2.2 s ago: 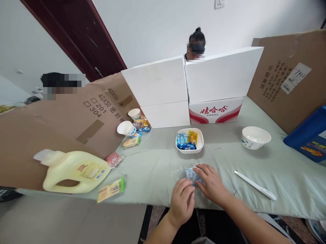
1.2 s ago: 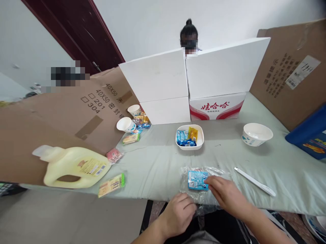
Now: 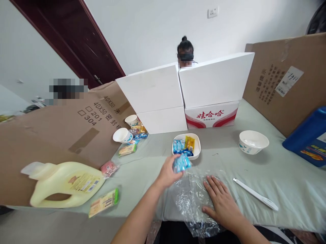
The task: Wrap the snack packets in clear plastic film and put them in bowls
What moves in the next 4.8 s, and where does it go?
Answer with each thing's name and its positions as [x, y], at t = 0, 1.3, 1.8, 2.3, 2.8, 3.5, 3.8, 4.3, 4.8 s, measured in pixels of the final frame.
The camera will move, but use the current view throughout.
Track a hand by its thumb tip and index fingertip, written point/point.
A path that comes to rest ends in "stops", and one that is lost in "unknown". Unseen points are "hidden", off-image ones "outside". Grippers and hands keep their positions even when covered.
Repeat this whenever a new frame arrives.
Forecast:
blue snack packet: [182, 163] [180, 143] stops
clear plastic film: [193, 201] [197, 197] [198, 198] [196, 192] [195, 195] [197, 194] [200, 194] [190, 189] [196, 189]
left hand: [181, 170]/[180, 154] [175, 210]/[180, 192] [180, 218]/[172, 211] [182, 198]/[183, 187] [176, 201]/[173, 190] [175, 174]/[174, 172] [178, 176]/[179, 174] [172, 172]/[174, 172] [185, 189]/[184, 172]
right hand: [204, 207]/[203, 182] [218, 228]/[211, 196] [225, 208]/[219, 207] [215, 193]/[212, 182] [214, 177]/[213, 179] [222, 176]/[223, 178] [225, 177]/[226, 179] [210, 181]/[207, 173] [206, 189]/[204, 172]

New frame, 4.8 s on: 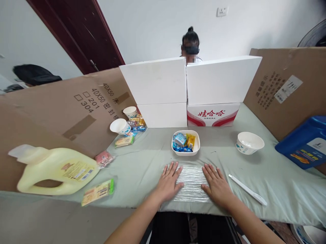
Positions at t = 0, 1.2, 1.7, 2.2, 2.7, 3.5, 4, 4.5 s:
clear plastic film: [192, 184] [197, 186] [196, 185] [195, 185] [205, 200] [195, 192] [194, 190] [194, 185]
left hand: [182, 183]/[182, 167] [174, 175]/[174, 175] [179, 177]/[180, 171] [183, 190]/[181, 173] [194, 191]/[192, 177] [191, 199]/[197, 192] [192, 195]/[193, 195] [188, 176]/[185, 167]
right hand: [202, 185]/[202, 168] [220, 186]/[219, 186] [210, 186]/[211, 176] [210, 208]/[210, 184] [230, 229]/[221, 223] [188, 173]/[188, 175] [191, 171]/[190, 169] [204, 192]/[199, 187]

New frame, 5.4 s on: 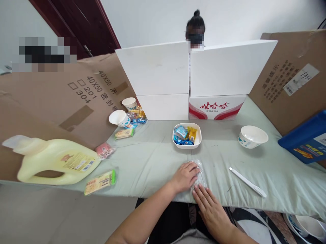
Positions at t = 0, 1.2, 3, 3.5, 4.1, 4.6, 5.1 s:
clear plastic film: [199, 177] [192, 175] [246, 137] hidden hidden hidden hidden
yellow and green cracker packets: [124, 133] [124, 133] [124, 133] [123, 131] [162, 154] [193, 176] [188, 176]
clear plastic film: [124, 133] [124, 133] [124, 133] [123, 131] [162, 154] [194, 176] [187, 177]
slim white utility knife: [248, 182] [248, 182] [248, 182] [242, 178] [238, 175] [247, 185] [209, 177]
left hand: [197, 177]/[201, 172] [189, 175]/[195, 173] [182, 177]/[184, 175] [132, 131]/[125, 129] [159, 156]/[154, 145] [186, 184]/[192, 180] [183, 187]/[186, 186]
right hand: [202, 205]/[192, 192] [195, 171]/[195, 173] [244, 128]/[241, 136] unknown

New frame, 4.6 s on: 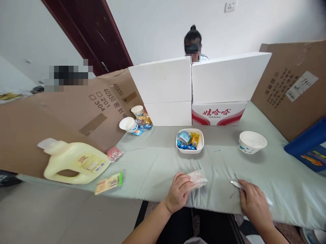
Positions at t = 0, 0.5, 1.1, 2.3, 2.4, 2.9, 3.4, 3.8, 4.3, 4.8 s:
yellow and green cracker packets: [195, 180] [190, 180] [188, 182] [191, 183] [189, 185] [189, 131] [202, 138] [203, 139] [198, 135] [202, 139]
clear plastic film: [196, 180] [189, 181] [180, 181] [191, 197] [189, 199] [188, 188] [190, 187] [189, 187] stops
slim white utility knife: [250, 192] [211, 182] [252, 190] stops
left hand: [188, 188]/[194, 185] [185, 191]/[188, 191] [162, 185]/[162, 181] [186, 191]/[191, 172] [182, 191]/[188, 173] [187, 139]/[184, 130] [199, 141]/[195, 137] [202, 140]/[198, 139] [200, 142]/[201, 139] [201, 144]/[204, 143]
right hand: [240, 190]/[237, 182] [199, 189]/[192, 186] [203, 192]/[202, 178] [200, 197]/[205, 174] [199, 197]/[204, 175] stops

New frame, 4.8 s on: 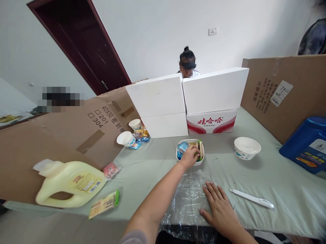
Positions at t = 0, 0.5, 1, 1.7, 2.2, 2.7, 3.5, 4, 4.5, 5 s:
clear plastic film: [187, 202] [192, 209] [190, 210] [197, 207] [197, 207] [193, 194] [201, 191] [201, 189] [191, 190] [195, 191]
left hand: [198, 153]/[201, 152] [196, 194]/[198, 186] [168, 181]/[169, 179] [187, 198]/[185, 179] [153, 223]/[169, 214] [167, 194]/[169, 193] [199, 199]/[200, 187] [205, 205]/[205, 186] [182, 193]/[180, 176] [166, 206]/[172, 207]
right hand: [202, 210]/[203, 187] [204, 212]/[205, 192] [203, 181]/[204, 178] [203, 189]/[206, 172] outside/[224, 226] [221, 197]/[218, 193] [213, 178]/[215, 166] [220, 167]/[218, 161] [203, 199]/[199, 181] [226, 209]/[220, 207]

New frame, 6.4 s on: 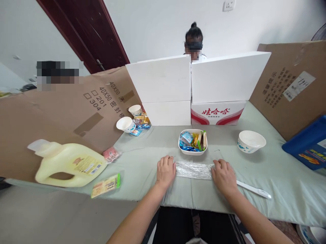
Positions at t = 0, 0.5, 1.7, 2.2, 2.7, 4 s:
clear plastic film: [194, 170] [195, 170] [199, 180] [199, 181] [203, 181] [204, 182]
left hand: [175, 163]/[175, 158] [186, 175]/[182, 162] [197, 196]/[204, 185] [193, 182]/[197, 177] [200, 180]/[203, 171] [198, 173]/[198, 164]
right hand: [212, 167]/[212, 162] [204, 180]/[205, 164] [202, 167]/[200, 168] [200, 166]/[199, 165] [208, 190]/[204, 179] [212, 210]/[203, 195]

